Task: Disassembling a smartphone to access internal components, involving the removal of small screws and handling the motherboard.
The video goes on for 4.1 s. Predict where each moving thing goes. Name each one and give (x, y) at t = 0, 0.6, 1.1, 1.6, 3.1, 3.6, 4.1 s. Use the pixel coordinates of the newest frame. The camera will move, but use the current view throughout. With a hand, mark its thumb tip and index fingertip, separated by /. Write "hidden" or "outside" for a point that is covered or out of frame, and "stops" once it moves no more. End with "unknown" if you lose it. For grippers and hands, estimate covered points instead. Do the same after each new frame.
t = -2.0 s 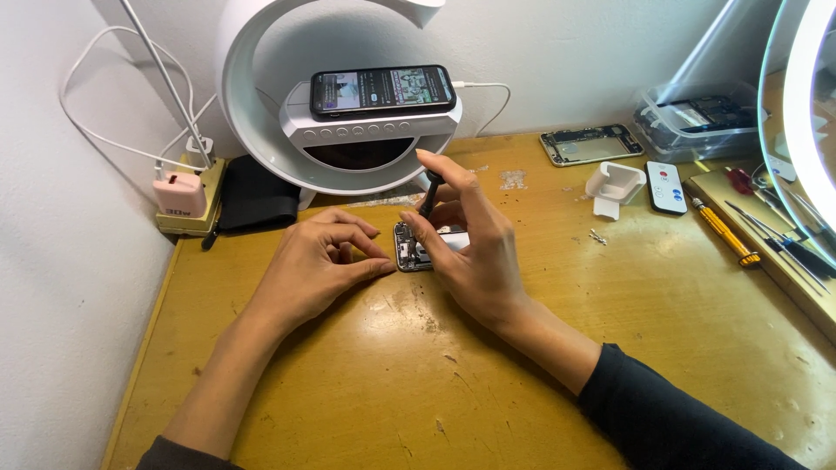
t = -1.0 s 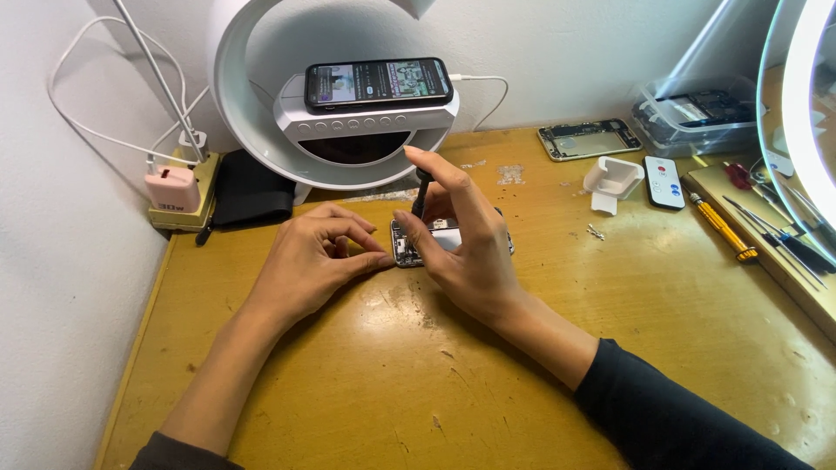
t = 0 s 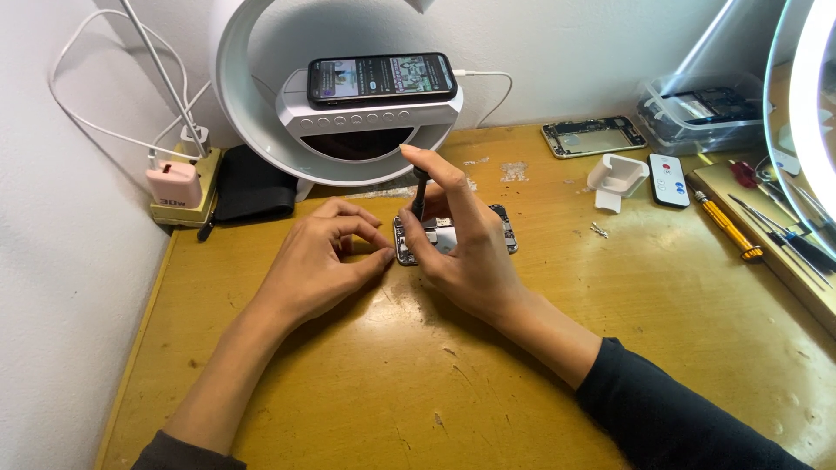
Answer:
black precision screwdriver: (418, 200) (416, 201) (420, 201) (422, 199) (419, 200) (423, 197) (433, 192)
right hand: (402, 215)/(408, 154) (403, 215)/(407, 157) (405, 213)/(409, 157) (418, 217)/(413, 154) (412, 213)/(409, 156) (403, 209)/(418, 148) (403, 209)/(443, 142)

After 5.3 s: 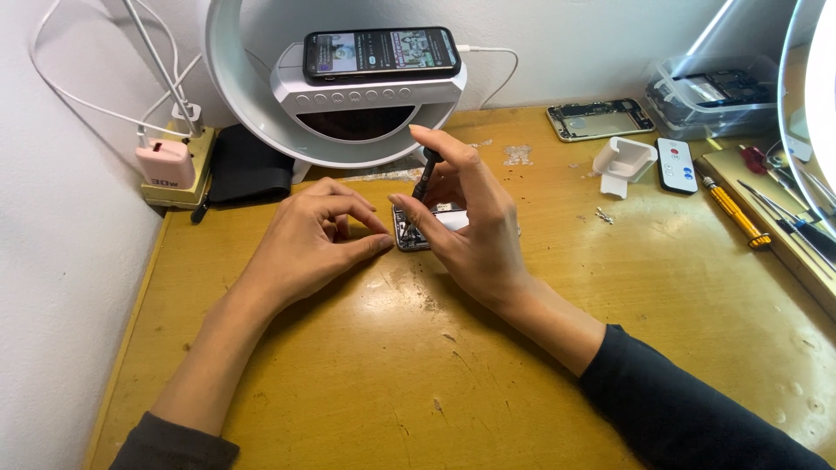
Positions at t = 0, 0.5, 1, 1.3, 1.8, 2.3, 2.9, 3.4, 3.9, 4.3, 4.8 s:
black precision screwdriver: (422, 184) (420, 188) (409, 196) (408, 197) (411, 191) (427, 178) (419, 185) (414, 189) (414, 189) (412, 190) (408, 194)
left hand: (392, 240)/(387, 236) (393, 227)/(397, 210) (393, 228)/(403, 220) (393, 226)/(403, 220) (395, 233)/(403, 209) (393, 246)/(400, 233) stops
right hand: (394, 200)/(418, 135) (393, 201)/(413, 138) (386, 213)/(397, 150) (385, 213)/(396, 150) (410, 213)/(402, 142) (407, 191)/(430, 122) (397, 198)/(412, 135) (395, 201)/(405, 139) (394, 201)/(405, 141) (398, 202)/(400, 142) (392, 209)/(396, 149)

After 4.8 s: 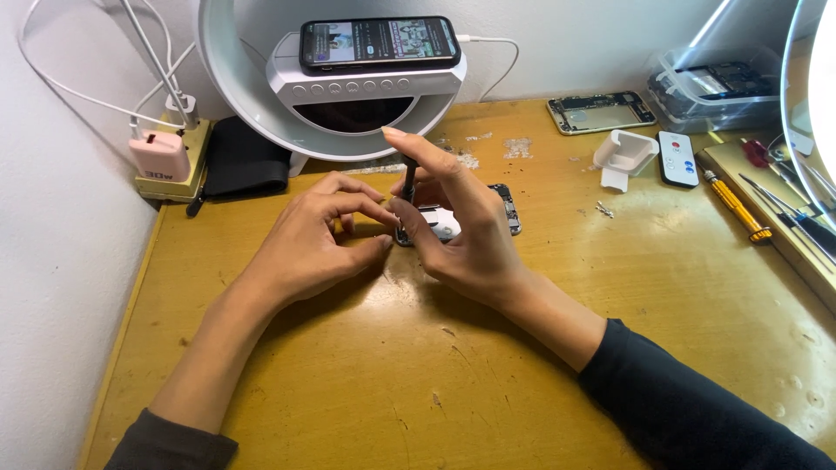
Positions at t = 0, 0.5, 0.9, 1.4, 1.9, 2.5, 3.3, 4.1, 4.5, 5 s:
black precision screwdriver: (408, 187) (426, 170) (418, 175) (416, 177) (414, 180) (407, 184) (410, 182) (421, 173) (413, 179) (414, 177)
left hand: (386, 242)/(398, 226) (397, 235)/(395, 229) (391, 236)/(383, 228) (389, 234)/(386, 227) (385, 239)/(382, 219) (386, 236)/(361, 228) (376, 213)/(372, 222) (397, 239)/(397, 218) stops
right hand: (391, 203)/(395, 141) (400, 191)/(431, 115) (397, 190)/(413, 122) (396, 192)/(411, 127) (389, 197)/(406, 129) (389, 199)/(395, 138) (398, 197)/(399, 135) (396, 189)/(416, 122) (408, 192)/(400, 130) (401, 193)/(404, 125)

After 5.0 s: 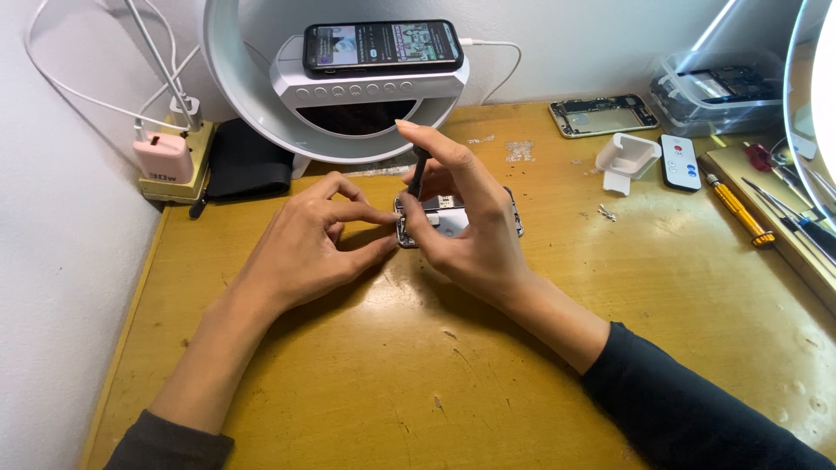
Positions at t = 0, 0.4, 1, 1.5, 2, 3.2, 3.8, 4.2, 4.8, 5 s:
black precision screwdriver: (415, 180) (420, 175) (434, 163) (437, 164) (439, 166) (456, 173) stops
left hand: (396, 244)/(399, 226) (396, 240)/(399, 224) (391, 235)/(385, 233) (390, 237)/(386, 229) (406, 229)/(394, 195) stops
right hand: (403, 196)/(406, 128) (401, 194)/(417, 122) (410, 178)/(444, 105) (413, 175)/(444, 109) (415, 174)/(442, 116) (439, 173)/(471, 137) stops

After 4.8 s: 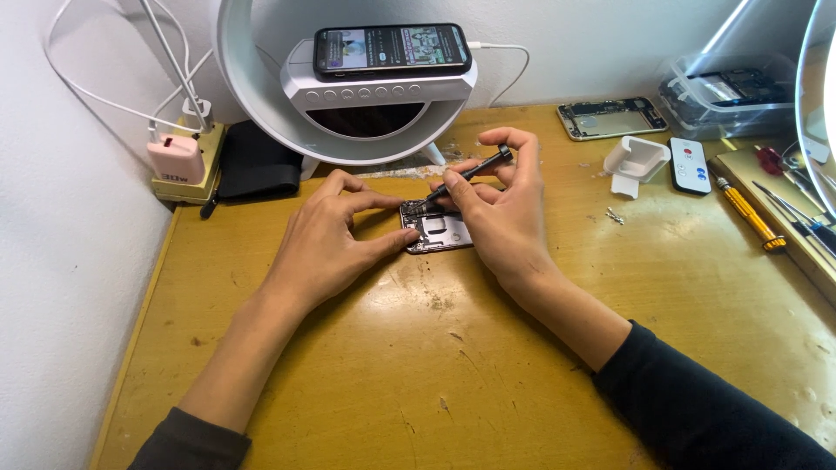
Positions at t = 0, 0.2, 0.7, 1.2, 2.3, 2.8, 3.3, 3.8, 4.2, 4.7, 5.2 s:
left hand: (416, 234)/(401, 202) (416, 234)/(401, 202) (415, 233)/(401, 203) (416, 234)/(401, 201) (415, 233)/(401, 202) (414, 234)/(402, 200) (415, 234)/(401, 202) (417, 234)/(402, 202) (396, 214)/(394, 204) (382, 215)/(389, 204) (421, 241)/(402, 205)

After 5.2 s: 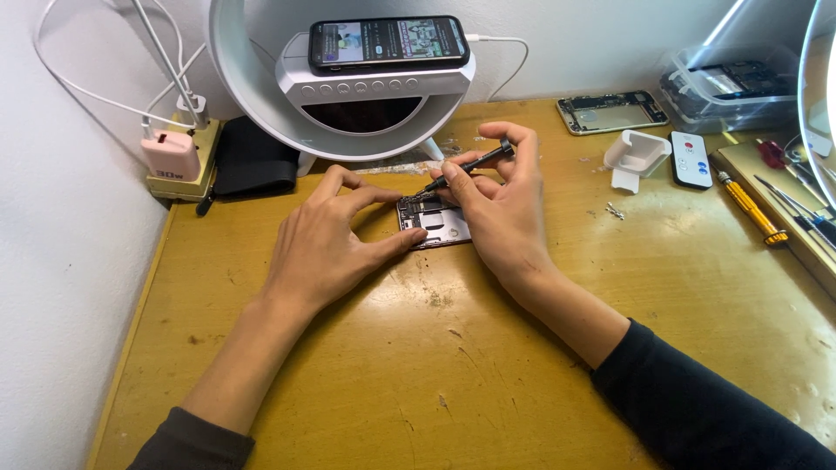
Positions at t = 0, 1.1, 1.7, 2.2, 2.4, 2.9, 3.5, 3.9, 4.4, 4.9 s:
black precision screwdriver: (464, 171) (402, 157) (410, 153) (414, 151) (414, 150) (415, 152) (420, 143) (429, 138) (428, 143) (482, 133)
left hand: (419, 238)/(399, 201) (419, 232)/(397, 199) (420, 232)/(399, 201) (421, 235)/(398, 201) (428, 232)/(402, 195) (423, 234)/(403, 200) (422, 233)/(404, 197) (426, 231)/(401, 194) (397, 201)/(393, 197) (396, 203)/(394, 196)
right hand: (449, 166)/(486, 131) (380, 171)/(388, 112) (385, 161)/(399, 99) (393, 165)/(406, 94) (418, 177)/(406, 94) (395, 157)/(405, 97) (397, 152)/(422, 78) (397, 150)/(445, 73) (396, 153)/(439, 84) (449, 140)/(513, 62)

